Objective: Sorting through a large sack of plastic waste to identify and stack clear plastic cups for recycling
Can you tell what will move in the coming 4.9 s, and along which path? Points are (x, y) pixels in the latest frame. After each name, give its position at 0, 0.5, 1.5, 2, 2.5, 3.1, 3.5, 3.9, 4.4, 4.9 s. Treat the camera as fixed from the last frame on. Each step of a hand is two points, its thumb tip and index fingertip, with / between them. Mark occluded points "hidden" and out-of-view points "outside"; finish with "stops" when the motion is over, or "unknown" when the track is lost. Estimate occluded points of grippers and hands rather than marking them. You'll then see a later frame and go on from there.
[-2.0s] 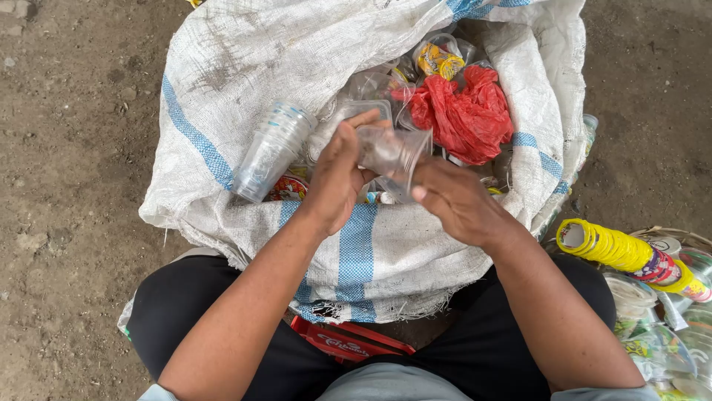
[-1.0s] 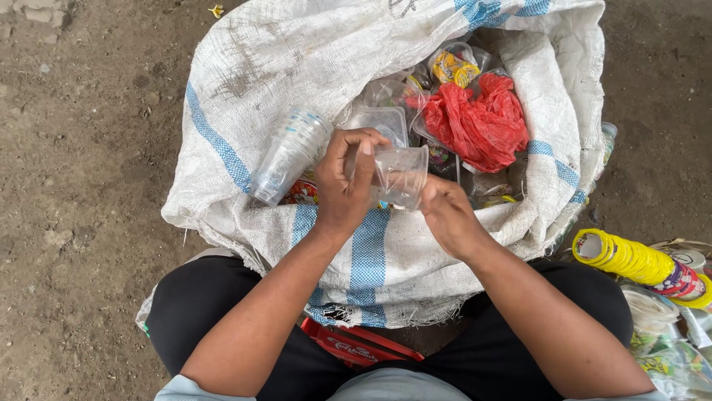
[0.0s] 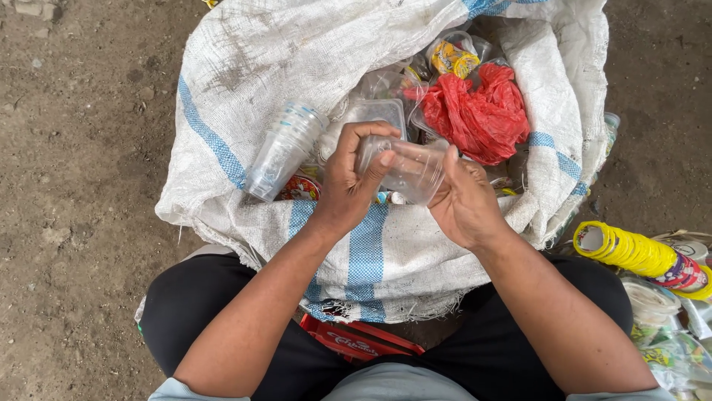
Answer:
small clear plastic cup: (403, 168) (389, 163) (412, 209) (443, 177) (416, 145) (426, 152) (429, 167) (431, 163) (437, 154) (433, 149)
left hand: (393, 152)/(390, 133) (375, 136)/(375, 125) (360, 159)/(406, 181) (413, 181)/(416, 131) (402, 171)/(388, 115) (407, 170)/(406, 120) (410, 180)/(418, 136) (409, 180)/(418, 141) (410, 180)/(423, 143) (395, 166)/(394, 128)
right hand: (455, 146)/(415, 151) (392, 206)/(384, 188) (402, 185)/(410, 181) (432, 153)/(445, 143) (432, 159)/(418, 140) (453, 169)/(427, 149) (454, 165)/(421, 150) (453, 163)/(429, 159) (452, 166)/(434, 154) (451, 178)/(446, 185)

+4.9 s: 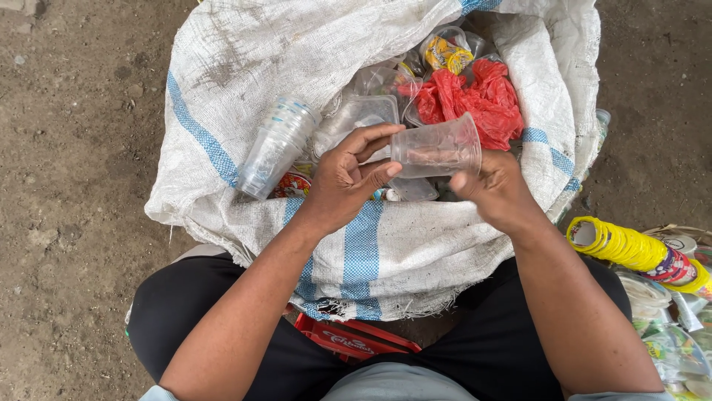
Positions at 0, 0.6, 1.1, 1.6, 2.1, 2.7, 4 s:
small clear plastic cup: (436, 148) (433, 151) (420, 142) (422, 148) (419, 163) (428, 177) (454, 111)
left hand: (398, 166)/(397, 127) (400, 167)/(399, 127) (386, 159)/(383, 116) (388, 165)/(387, 113) (379, 152)/(391, 117) (389, 171)/(403, 137) (392, 176)/(358, 130)
right hand: (454, 178)/(449, 184) (464, 144)/(429, 159) (440, 177)/(429, 166) (466, 154)/(481, 122) (448, 145)/(456, 138) (440, 152)/(452, 124) (465, 142)/(459, 150)

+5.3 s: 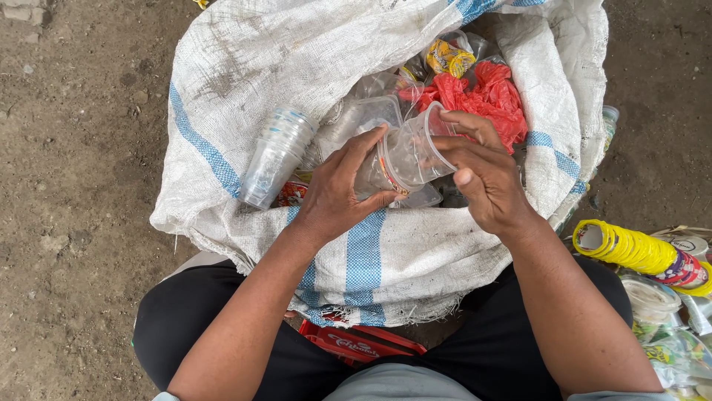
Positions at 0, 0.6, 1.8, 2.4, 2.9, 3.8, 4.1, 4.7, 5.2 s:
small clear plastic cup: (421, 147) (458, 114) (443, 175) (443, 182) stops
clear cup with orange-printed rim: (376, 169) (368, 153) (355, 181) (350, 178) (366, 184) stops
tall crumpled clear plastic cup: (380, 86) (380, 86) (380, 86) (380, 86) (429, 104) (421, 133) (431, 138) (413, 143) (420, 153)
left hand: (402, 194)/(386, 127) (385, 180)/(366, 117) (360, 201)/(361, 146) (361, 202)/(345, 139) (397, 188)/(353, 100) (409, 166)/(400, 105) (413, 171)/(409, 123) (365, 124)/(386, 102) (379, 130)/(395, 115)
right hand: (457, 172)/(426, 164) (484, 136)/(484, 146) (429, 193)/(447, 194) (433, 104)/(418, 79) (488, 79)/(486, 74) (480, 125)/(456, 131) (469, 130)/(454, 138) (433, 182)/(417, 162) (437, 173)/(409, 169)

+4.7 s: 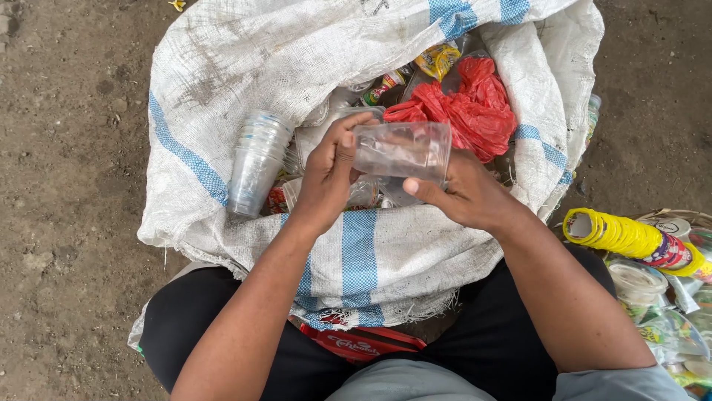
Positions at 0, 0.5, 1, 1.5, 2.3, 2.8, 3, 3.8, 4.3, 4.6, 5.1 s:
small clear plastic cup: (433, 187) (433, 187) (433, 187) hidden hidden (432, 167) (446, 135) (399, 167) (364, 141) (318, 139) (265, 108)
tall crumpled clear plastic cup: (400, 150) (408, 161) (396, 139) (408, 163) (399, 181) (369, 141) (373, 148) (387, 175) (356, 157) (319, 155) (277, 115)
left hand: (352, 135)/(372, 110) (366, 140)/(381, 124) (345, 126)/(350, 116) (368, 144)/(371, 117) (401, 175)/(396, 139) (399, 171)/(356, 101) (399, 174)/(365, 114) (408, 202)/(404, 151) (379, 165)/(322, 64) (334, 163)/(293, 104) (294, 130)/(251, 141)
right hand: (422, 187)/(405, 169) (425, 179)/(398, 176) (425, 169)/(410, 162) (425, 141)/(442, 117) (412, 165)/(418, 142) (437, 180)/(440, 175) (474, 125)/(468, 129) (514, 169)/(446, 90) (534, 98)/(529, 48) (490, 194)/(478, 167) (415, 181)/(408, 148)

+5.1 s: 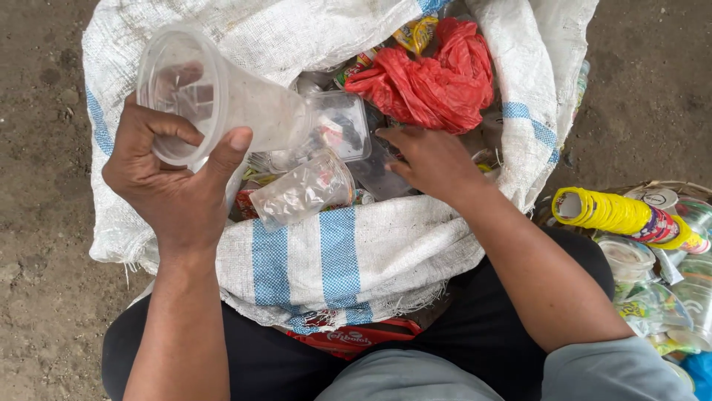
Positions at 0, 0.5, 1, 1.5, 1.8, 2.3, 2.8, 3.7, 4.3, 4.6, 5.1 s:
small clear plastic cup: (206, 104) (160, 85) (181, 87) (359, 155) (365, 158) hidden hidden hidden hidden hidden hidden
tall crumpled clear plastic cup: (225, 108) (174, 88) (179, 96) (356, 168) (366, 169) hidden hidden hidden hidden hidden hidden
clear cup with white-edged rim: hidden hidden (307, 112) (428, 111) (439, 101) (385, 154) (380, 153) (369, 170) (367, 182) (378, 186) (375, 175)
white DRINK film lid: hidden hidden hidden (423, 127) (432, 106) (370, 163) (361, 158) (363, 170) (363, 184) (373, 188) (375, 179)
left hand: (242, 127)/(192, 144) (210, 99)/(162, 121) (240, 110)/(146, 82) (389, 174)/(346, 111) (384, 163)/(341, 122) (401, 176)/(388, 121) (389, 185)/(349, 129) (384, 195)/(366, 126) (385, 209)/(381, 120) (404, 214)/(399, 156) (401, 202)/(382, 186)
right hand: (393, 166)/(383, 130) (337, 86)/(338, 69) (315, 111)/(339, 103) (455, 102)/(432, 78) (479, 96)/(458, 70) (411, 131)/(406, 130) (414, 125)/(412, 137) (384, 188)/(376, 173) (378, 201)/(376, 193) (385, 198)/(393, 197) (391, 180)/(399, 181)

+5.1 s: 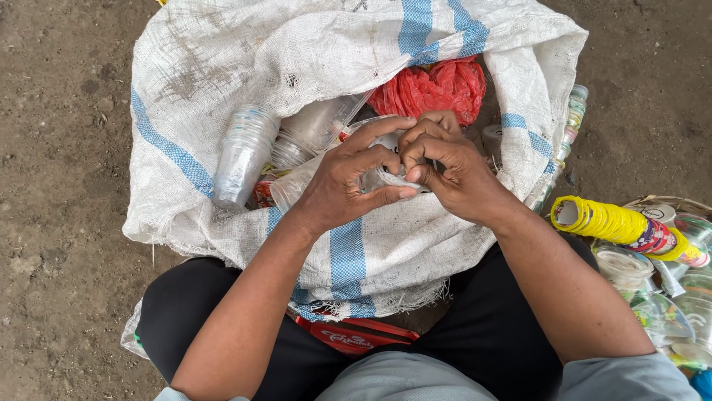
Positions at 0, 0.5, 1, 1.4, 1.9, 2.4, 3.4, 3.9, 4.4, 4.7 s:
clear cup with white-edged rim: (389, 167) (385, 175) (390, 178) (390, 166) (392, 168) (397, 176) (377, 167) (361, 148) (378, 141) (386, 143)
white DRINK film lid: (389, 170) (387, 177) (393, 179) (397, 159) (427, 144) (444, 123) (520, 84) (415, 142) (442, 148) (443, 136)
left hand: (412, 191)/(396, 177) (403, 206)/(386, 189) (406, 218)/(388, 191) (411, 203)/(374, 189) (408, 193)/(389, 117) (412, 211)/(404, 148) (387, 187)/(378, 136) (396, 164)/(356, 120) (400, 169)/(375, 116) (385, 165)/(381, 112)
right hand: (403, 172)/(411, 175) (407, 170)/(412, 178) (400, 186)/(393, 166) (415, 136)/(412, 139) (412, 144)/(409, 129) (415, 133)/(424, 131) (482, 92)/(490, 88) (393, 169)/(386, 171) (394, 147)/(397, 147) (403, 155)/(402, 162)

